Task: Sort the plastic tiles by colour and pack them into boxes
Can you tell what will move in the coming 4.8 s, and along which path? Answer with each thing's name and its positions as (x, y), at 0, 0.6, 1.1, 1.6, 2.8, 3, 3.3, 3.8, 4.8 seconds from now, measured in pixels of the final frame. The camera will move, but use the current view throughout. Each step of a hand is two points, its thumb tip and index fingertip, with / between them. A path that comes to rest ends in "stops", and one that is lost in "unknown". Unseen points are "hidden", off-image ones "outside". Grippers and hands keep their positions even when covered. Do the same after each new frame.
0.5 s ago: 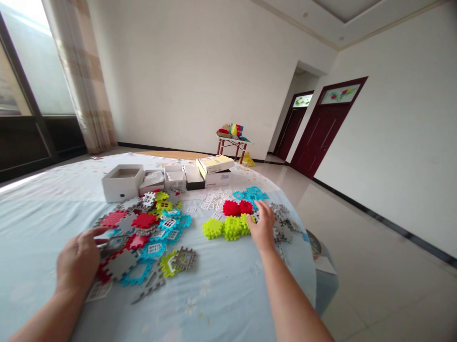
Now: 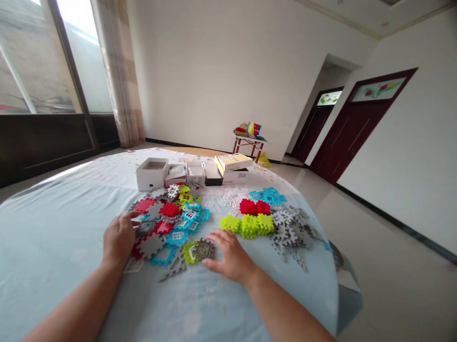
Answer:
grey four-pane tile: (204, 250) (212, 254) (235, 223) hidden hidden hidden hidden hidden hidden
lime green square tile: (191, 253) (191, 253) (191, 253) (191, 253) (191, 253) (191, 253) (196, 251) (214, 229) (229, 224)
right hand: (205, 265)/(206, 239) (215, 246)/(213, 236) (234, 235)/(235, 215) (277, 213)/(283, 202) (211, 241)/(207, 231) (200, 256)/(202, 234) (196, 264)/(197, 239) (214, 240)/(216, 220) (194, 260)/(191, 255)

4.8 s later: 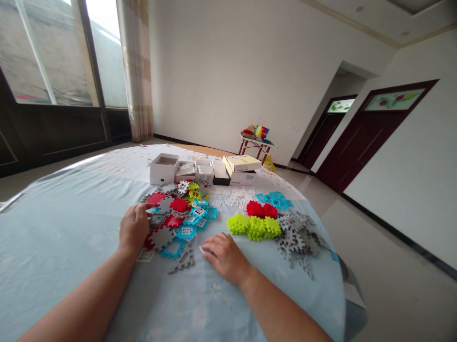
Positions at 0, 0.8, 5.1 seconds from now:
white window insert: (204, 250) (224, 216) hidden
solid grey square tile: (162, 237) (162, 237) (193, 248)
right hand: (203, 256)/(200, 251) (223, 217)/(218, 211) (188, 265)/(190, 237)

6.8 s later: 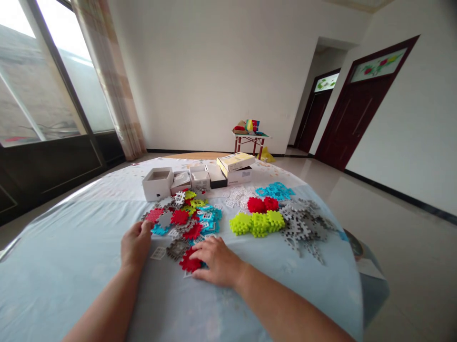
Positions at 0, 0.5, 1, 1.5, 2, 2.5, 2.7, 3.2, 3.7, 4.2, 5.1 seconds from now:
red square tile: (191, 260) (209, 244) (216, 232) (271, 197) (270, 202) stops
white window insert: hidden hidden hidden hidden hidden (210, 240) (214, 236) (242, 193) hidden hidden hidden
white window insert: (211, 238) (211, 238) (211, 238) (211, 238) (211, 238) (211, 238) (211, 238) (211, 238) (211, 238) (211, 238) (225, 218)
right hand: (190, 279)/(189, 262) (214, 240)/(212, 231) (218, 242)/(218, 223) (272, 199)/(273, 190) (238, 216)/(235, 208) (210, 246)/(205, 241) (212, 236)/(209, 237) (238, 198)/(235, 193) (220, 235)/(210, 232) (215, 241)/(208, 239) (222, 221)/(217, 216)

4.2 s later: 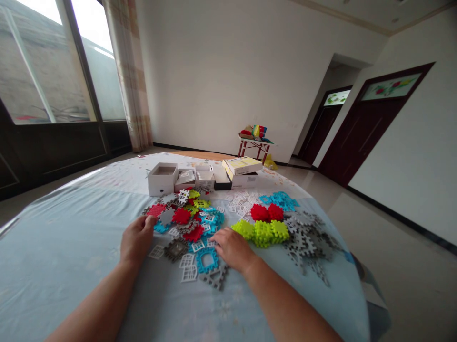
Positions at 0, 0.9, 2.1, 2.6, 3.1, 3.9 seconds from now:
white window insert: (212, 242) (229, 223) hidden hidden hidden hidden
blue open-frame tile: (207, 259) (207, 259) (206, 259) (216, 230) (279, 195) hidden
right hand: (216, 246)/(209, 243) (226, 226)/(221, 219) (207, 253)/(206, 242) (216, 246)/(214, 220) (279, 195)/(280, 184) (197, 222)/(206, 208)

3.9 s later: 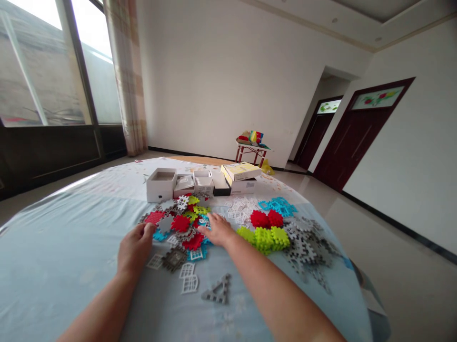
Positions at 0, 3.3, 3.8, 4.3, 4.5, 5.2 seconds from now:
grey triangular tile: (218, 291) (218, 291) (218, 291) (223, 289) (228, 284) (273, 220)
solid grey square tile: (166, 223) hidden hidden (213, 284) (224, 282) (274, 218)
left hand: (153, 226)/(156, 232) (153, 227)/(155, 231) (166, 228)/(166, 221) (163, 225)/(168, 229) (153, 224)/(161, 226) (148, 224)/(156, 227)
right hand: (198, 229)/(206, 214) (259, 333)/outside (222, 255)/(218, 264) (213, 308)/(209, 277) (220, 298)/(215, 279) (269, 227)/(271, 218)

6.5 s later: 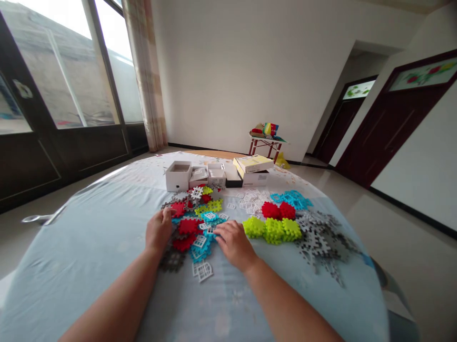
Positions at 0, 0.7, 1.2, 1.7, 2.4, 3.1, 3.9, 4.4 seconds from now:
blue open-frame tile: hidden (218, 232) (222, 230) (221, 229) (221, 228) (229, 242) (233, 234) (287, 193)
white window insert: hidden (217, 230) (221, 233) (221, 231) (222, 226) (226, 229) (204, 190) (197, 191)
left hand: (169, 209)/(177, 214) (175, 208)/(181, 210) (224, 226)/(219, 231) (221, 225)/(217, 231) (218, 218)/(223, 216) (229, 220)/(228, 222) (215, 192)/(212, 191) unknown
right hand: (216, 239)/(210, 234) (226, 227)/(222, 225) (231, 223)/(225, 220) (229, 226)/(223, 222) (232, 224)/(226, 221) (241, 240)/(235, 237) (240, 236)/(235, 232) (293, 194)/(289, 191)

